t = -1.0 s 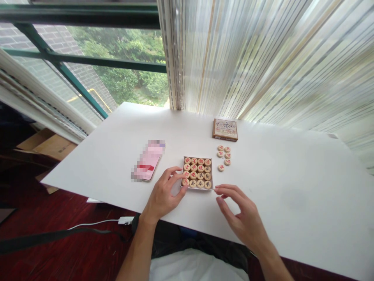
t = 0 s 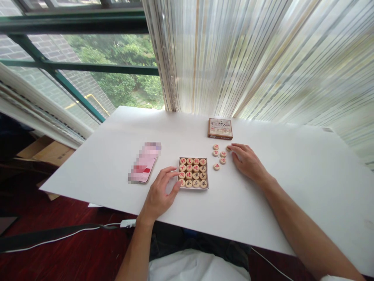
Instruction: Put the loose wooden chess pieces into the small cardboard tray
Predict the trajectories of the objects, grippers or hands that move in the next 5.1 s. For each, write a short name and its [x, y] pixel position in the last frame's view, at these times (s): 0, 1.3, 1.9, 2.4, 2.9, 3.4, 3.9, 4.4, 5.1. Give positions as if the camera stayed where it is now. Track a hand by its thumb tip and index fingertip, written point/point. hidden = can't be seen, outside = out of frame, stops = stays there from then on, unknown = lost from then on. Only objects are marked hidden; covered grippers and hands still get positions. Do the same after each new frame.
round wooden chess piece with red character: [228, 148] [196, 192] [196, 192] [197, 190] [198, 189] [209, 178] [212, 176] [211, 169] [203, 169]
left hand: [179, 182]/[181, 174] [196, 193]/[196, 188] [196, 196]/[198, 188] [196, 196]/[198, 186] [195, 195]/[195, 187] [190, 193]/[190, 186] [178, 180]/[178, 171] stops
right hand: [234, 153]/[227, 147] [203, 199]/[195, 190] [201, 200]/[196, 193] [202, 198]/[197, 191] [203, 195]/[198, 186] [211, 182]/[207, 174] [210, 180]/[211, 173] [215, 174]/[207, 166] [205, 175]/[201, 171]

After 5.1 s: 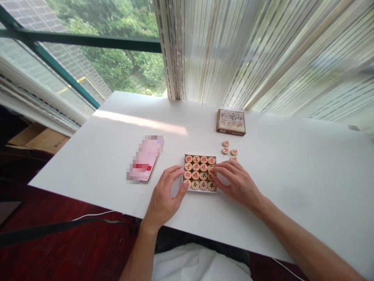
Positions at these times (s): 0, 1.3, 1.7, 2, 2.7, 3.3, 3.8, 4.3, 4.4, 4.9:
round wooden chess piece with red character: [227, 167] [227, 167] [227, 167] [227, 167] [228, 167] [226, 171] [218, 192] [211, 198] stops
left hand: [185, 183]/[185, 172] [186, 182]/[186, 173] [186, 183]/[186, 173] [185, 183]/[185, 173] [186, 182]/[186, 173] [185, 183]/[186, 174] [200, 198]/[202, 189] [206, 202]/[206, 192] stops
right hand: [214, 176]/[210, 172] [214, 180]/[210, 174] [233, 164]/[229, 158] [247, 154]/[238, 148] [232, 170]/[225, 166] [228, 174]/[224, 169] [221, 197]/[216, 187] [215, 206]/[210, 194] stops

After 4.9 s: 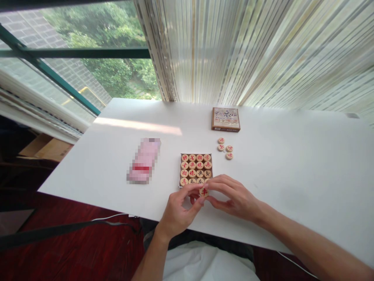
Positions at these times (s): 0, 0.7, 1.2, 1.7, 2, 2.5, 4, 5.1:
round wooden chess piece with red character: [204, 192] [205, 189] [216, 171] [216, 173] [214, 169] [205, 169] [199, 174] [198, 174]
left hand: [202, 199]/[203, 186] [202, 198]/[201, 187] [181, 188]/[182, 182] [180, 181]/[180, 171] stops
right hand: [210, 198]/[204, 189] [213, 194]/[207, 191] [218, 179]/[214, 171] [216, 175]/[214, 173] [216, 172]/[213, 169] [207, 171]/[204, 169] [203, 182]/[198, 180] [242, 150]/[231, 144]

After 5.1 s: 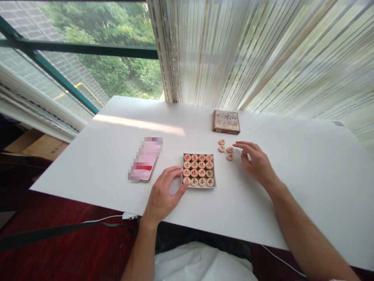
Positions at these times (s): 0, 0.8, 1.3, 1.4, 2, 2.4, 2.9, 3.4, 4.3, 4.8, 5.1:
round wooden chess piece with red character: [230, 157] [226, 162] [213, 175] [212, 179] [204, 190] [204, 189] [204, 188] [203, 188] [205, 178] [194, 182] [194, 181]
left hand: [185, 183]/[184, 172] [185, 182]/[185, 172] [185, 184]/[186, 178] [194, 190]/[194, 182] [201, 193]/[200, 187] [202, 194]/[202, 184] [203, 195]/[202, 185] [202, 194]/[201, 185] [180, 180]/[181, 172] [183, 182]/[184, 175] [183, 182]/[184, 175]
right hand: [243, 152]/[233, 145] [226, 167]/[224, 162] [216, 181]/[215, 170] [216, 185]/[215, 175] [210, 197]/[205, 193] [209, 196]/[209, 192] [210, 195]/[205, 190] [210, 194]/[204, 188] [208, 184]/[201, 180] [199, 189]/[192, 185] [201, 190]/[194, 184]

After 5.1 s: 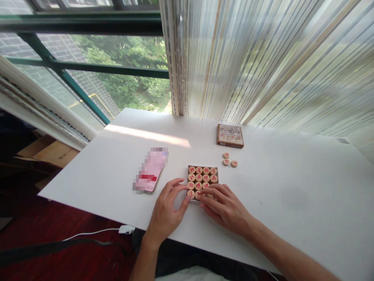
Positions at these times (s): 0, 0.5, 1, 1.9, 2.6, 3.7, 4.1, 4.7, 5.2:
round wooden chess piece with red character: [234, 163] [234, 163] [234, 165] [213, 202] [206, 209] stops
left hand: [187, 195]/[189, 188] [193, 204]/[199, 197] [192, 202]/[194, 189] [201, 210]/[200, 199] [204, 215]/[204, 204] [204, 213]/[203, 202] stops
right hand: [205, 205]/[198, 198] [226, 181]/[221, 175] [236, 168]/[234, 162] [219, 209]/[214, 202] [211, 216]/[209, 208] [213, 214]/[209, 206] [213, 214]/[210, 206] [212, 214]/[208, 205] [212, 215]/[207, 202]

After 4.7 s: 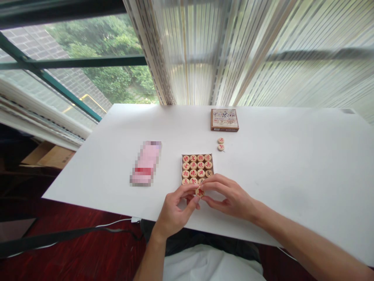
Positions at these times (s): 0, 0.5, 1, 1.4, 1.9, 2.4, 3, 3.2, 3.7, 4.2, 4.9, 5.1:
round wooden chess piece with red character: [199, 192] [199, 193] [202, 183] [214, 167] [208, 175] stops
round wooden chess piece with red character: [221, 148] [221, 148] [221, 148] [221, 148] [221, 148] [221, 148] [221, 148] [224, 153] [224, 157] [203, 188] [197, 195] [198, 193]
left hand: [198, 199]/[198, 187] [198, 199]/[198, 187] [197, 198]/[196, 185] [197, 199]/[199, 191] [197, 200]/[200, 192] [197, 200]/[200, 194] [197, 200]/[199, 194] [197, 200]/[200, 194] [197, 199]/[200, 194] [197, 197]/[198, 187] [196, 197]/[196, 192] [197, 199]/[197, 188]
right hand: [205, 199]/[200, 191] [204, 200]/[198, 188] [212, 188]/[202, 186] [218, 171]/[216, 169] [208, 174]/[209, 175] [210, 175]/[207, 173] [226, 155]/[220, 146] [225, 157]/[223, 151] [225, 161]/[223, 154] [207, 195]/[204, 188] [203, 200]/[198, 196] [203, 199]/[201, 193]

